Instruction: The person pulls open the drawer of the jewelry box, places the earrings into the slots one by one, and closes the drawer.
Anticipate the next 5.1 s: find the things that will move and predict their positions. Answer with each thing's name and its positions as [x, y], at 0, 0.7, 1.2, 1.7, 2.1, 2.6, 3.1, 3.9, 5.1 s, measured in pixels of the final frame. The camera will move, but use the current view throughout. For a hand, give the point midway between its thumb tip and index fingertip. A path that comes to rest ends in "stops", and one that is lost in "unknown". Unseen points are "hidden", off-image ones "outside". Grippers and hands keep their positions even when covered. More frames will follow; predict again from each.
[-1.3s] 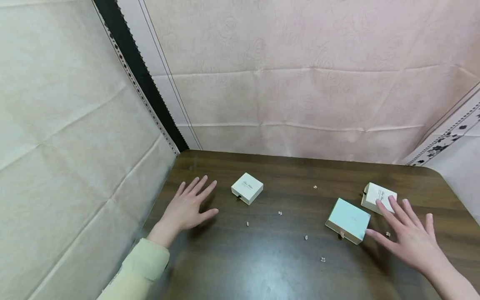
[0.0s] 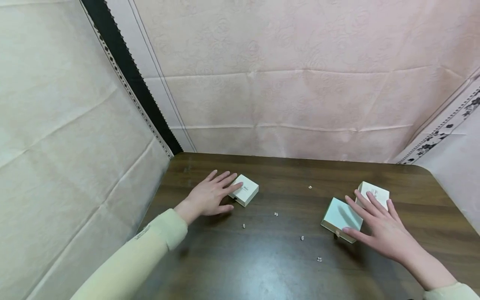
left hand: [237, 196] [244, 196] [244, 196] [247, 195] [247, 195] [248, 195] [248, 193] [242, 198] [235, 193]
right hand: [343, 213] [333, 214] [332, 215] [331, 215] [329, 214] [326, 214] [323, 215] stops

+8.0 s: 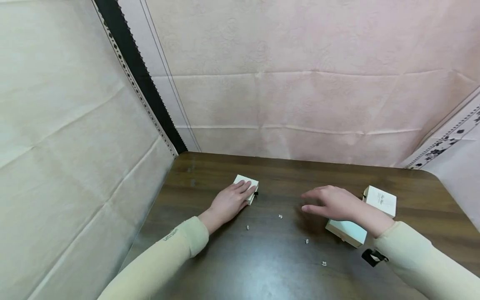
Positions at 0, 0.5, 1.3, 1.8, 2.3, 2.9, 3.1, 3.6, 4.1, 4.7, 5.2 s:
right hand: [299, 204] [278, 194] [264, 188] [259, 186] [255, 186] [255, 186] [255, 187] [256, 188] [257, 188] [262, 188] [264, 188]

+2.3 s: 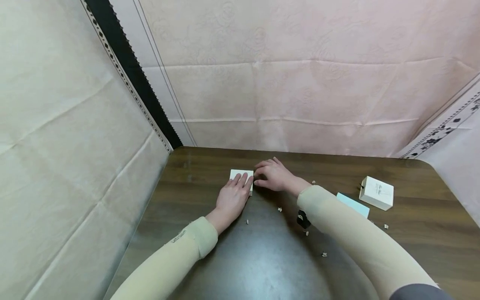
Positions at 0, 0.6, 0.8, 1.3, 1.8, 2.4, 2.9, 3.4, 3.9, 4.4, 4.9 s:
small white jewelry box with drawer: [241, 179] [241, 179] [241, 179] [241, 179] [242, 179] [244, 180] [245, 180] [246, 180] [249, 180] stops
right hand: [254, 180] [253, 181] [253, 181] [254, 183] [256, 183] [260, 183] [263, 183] [267, 183] [272, 183] [275, 184] [277, 184]

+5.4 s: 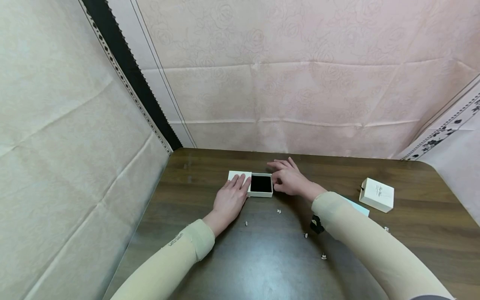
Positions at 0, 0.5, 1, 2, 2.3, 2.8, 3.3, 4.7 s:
right hand: [276, 185] [275, 186] [276, 185] [272, 185] [272, 185] [273, 184] [269, 185] [251, 221]

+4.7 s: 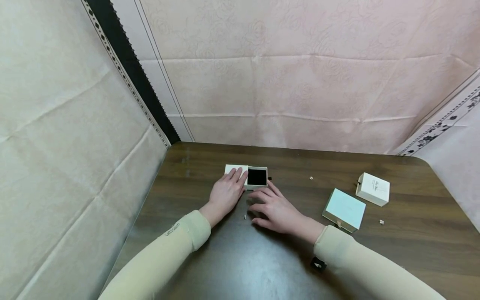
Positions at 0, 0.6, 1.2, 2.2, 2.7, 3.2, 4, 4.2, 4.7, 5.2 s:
small stud earring: [245, 217] [245, 217] hidden hidden hidden [258, 217] [256, 216] [257, 212] [259, 204] [261, 196]
right hand: [250, 215] [246, 218] [243, 216] [244, 218] [255, 217] [258, 217] [256, 215] [257, 214] [258, 212] [260, 197]

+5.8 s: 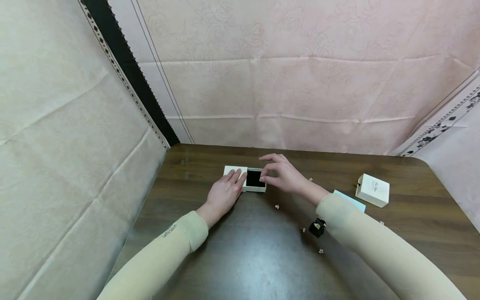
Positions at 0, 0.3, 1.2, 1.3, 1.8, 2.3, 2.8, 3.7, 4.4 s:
small stud earring: [261, 180] [258, 177] [254, 176] stops
right hand: [260, 180] [257, 177] [253, 176] [253, 176] [252, 176] [251, 175] [252, 175] [252, 174] [256, 173]

